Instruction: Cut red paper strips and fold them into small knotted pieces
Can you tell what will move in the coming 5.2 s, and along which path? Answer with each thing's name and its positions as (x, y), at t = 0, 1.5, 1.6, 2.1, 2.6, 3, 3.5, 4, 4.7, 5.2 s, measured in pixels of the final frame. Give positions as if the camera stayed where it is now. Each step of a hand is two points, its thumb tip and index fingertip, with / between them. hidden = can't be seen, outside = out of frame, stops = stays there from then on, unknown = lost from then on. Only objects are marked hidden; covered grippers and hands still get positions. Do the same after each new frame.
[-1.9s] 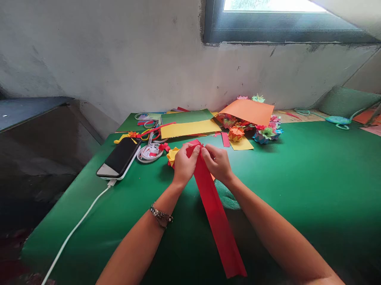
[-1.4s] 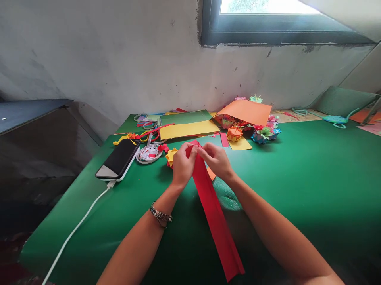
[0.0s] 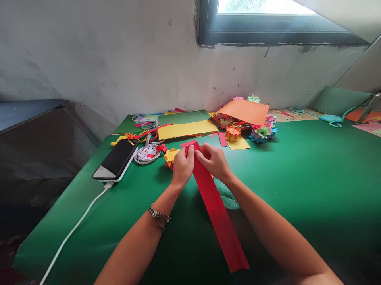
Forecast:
wide red paper strip: (213, 202) (213, 194) (212, 193) (215, 194) (216, 193) (217, 186) (215, 185) (216, 189) (216, 190) (216, 186)
thin red paper strip: hidden hidden hidden (203, 143) (205, 142) (212, 138) (206, 141) (208, 140) stops
left hand: (192, 146)/(194, 158) (198, 147)/(193, 161) (196, 146)/(191, 162) (195, 146)/(190, 163) (195, 146)/(191, 163) (203, 151)/(196, 166) (200, 150)/(195, 164) (201, 150)/(197, 164) (200, 151)/(199, 165) (200, 151)/(196, 166)
right hand: (196, 152)/(205, 158) (205, 145)/(208, 156) (205, 143)/(208, 154) (201, 148)/(210, 158) (205, 148)/(213, 157) (209, 140)/(214, 153) (206, 147)/(212, 156) (207, 147)/(215, 157) stops

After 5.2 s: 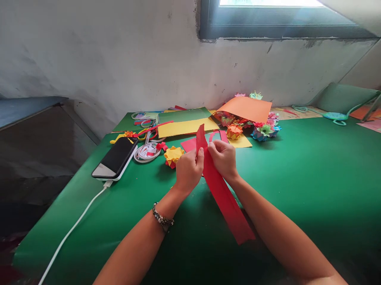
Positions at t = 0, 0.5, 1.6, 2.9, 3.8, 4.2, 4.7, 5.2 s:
wide red paper strip: (218, 185) (214, 183) (212, 177) (199, 157) (199, 155) (191, 148) (186, 146) (186, 142)
thin red paper strip: (211, 136) (208, 138) (208, 135) (201, 141) (211, 142) (207, 143) (212, 136) (219, 135)
left hand: (201, 149)/(197, 164) (200, 147)/(194, 163) (199, 146)/(193, 163) (184, 139)/(185, 161) (202, 148)/(201, 155) (200, 145)/(199, 157) (196, 145)/(198, 160) (202, 149)/(201, 169)
right hand: (210, 144)/(218, 155) (206, 145)/(214, 155) (206, 149)/(215, 156) (202, 153)/(203, 160) (207, 147)/(219, 156) (206, 146)/(212, 158) (205, 146)/(210, 153) (216, 139)/(220, 152)

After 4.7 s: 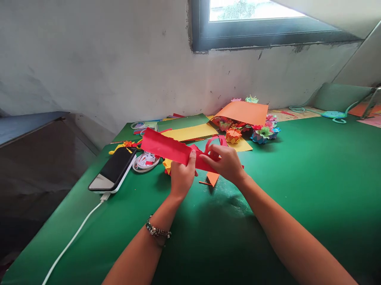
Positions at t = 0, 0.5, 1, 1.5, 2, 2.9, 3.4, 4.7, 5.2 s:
wide red paper strip: (183, 153) (183, 149) (173, 147) (171, 146) (156, 143) (141, 147) (134, 148) (186, 144) (184, 144)
thin red paper strip: (210, 142) (216, 140) (213, 139) (210, 138) (210, 142) (210, 143) (214, 144) (197, 168) (175, 156)
left hand: (193, 151)/(196, 166) (200, 155)/(200, 176) (193, 152)/(196, 176) (201, 153)/(198, 173) (195, 152)/(198, 169) (188, 149)/(192, 169) (185, 148)/(190, 169) (192, 145)/(206, 155) (154, 132)/(170, 137)
right hand: (203, 152)/(209, 159) (214, 145)/(219, 157) (210, 147)/(217, 159) (205, 151)/(212, 162) (201, 152)/(210, 159) (206, 149)/(212, 160) (203, 150)/(209, 157) (220, 140)/(212, 146) (198, 168)/(197, 172)

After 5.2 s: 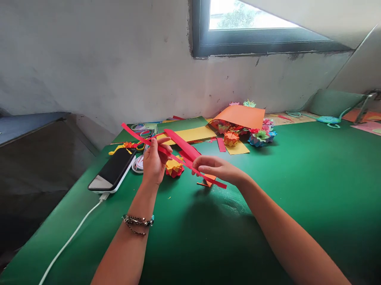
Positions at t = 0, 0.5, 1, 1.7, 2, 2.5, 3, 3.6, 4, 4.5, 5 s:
thin red paper strip: (174, 157) (158, 150) (186, 162) (189, 164) (191, 155) (185, 195) (185, 184) (180, 206) (184, 210) (190, 190) (192, 188)
left hand: (155, 134)/(170, 139) (149, 134)/(163, 140) (175, 158)/(166, 137) (186, 157)/(190, 152) (191, 157)/(190, 162) (196, 160)/(193, 177) (183, 157)/(179, 148) (194, 159)/(195, 160) (196, 161)/(198, 160) (193, 163)/(192, 157) (195, 164)/(195, 163)
right hand: (196, 169)/(195, 173) (201, 163)/(201, 173) (200, 168)/(198, 171) (204, 149)/(202, 154) (203, 155)/(203, 161) (191, 167)/(189, 168) (195, 159)/(197, 163) (192, 164)/(188, 162) (191, 166)/(193, 170) (193, 163)/(195, 164) (197, 156)/(199, 151)

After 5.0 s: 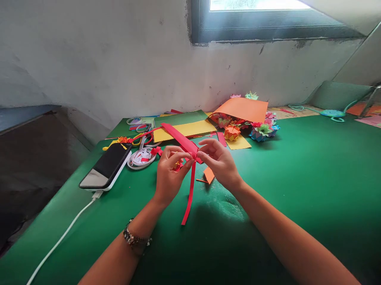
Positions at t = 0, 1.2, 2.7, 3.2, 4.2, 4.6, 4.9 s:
thin red paper strip: (192, 186) (194, 186) (207, 183) (224, 192) (191, 161) stops
left hand: (194, 159)/(194, 158) (191, 158)/(192, 153) (193, 158)/(188, 164) (196, 158)/(191, 161) (192, 161)/(187, 164) stops
right hand: (196, 152)/(199, 146) (193, 156)/(192, 156) (194, 160)/(191, 160) (192, 159)/(196, 162) stops

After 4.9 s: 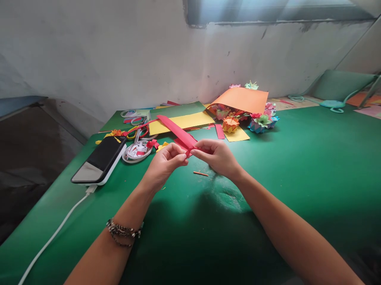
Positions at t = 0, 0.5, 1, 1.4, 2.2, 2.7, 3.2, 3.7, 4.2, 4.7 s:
thin red paper strip: (188, 154) (189, 151) (190, 151) (190, 150) (188, 148) (198, 160) (193, 154) (205, 189) (208, 178) (206, 180)
left hand: (191, 155)/(183, 156) (193, 151)/(189, 155) (193, 153)/(192, 151) (192, 154)/(193, 149) (190, 148)/(191, 146) (187, 146)/(187, 147) (187, 147)/(188, 147) (186, 150)/(186, 152) (190, 153)/(195, 151) (193, 156)/(198, 156)
right hand: (191, 152)/(192, 155) (190, 152)/(193, 159) (191, 148)/(195, 159) (190, 148)/(192, 155) (191, 146)/(190, 161) (192, 152)/(182, 155) (192, 152)/(183, 153) (190, 154)/(183, 154) (194, 150)/(186, 151) (193, 152)/(188, 149)

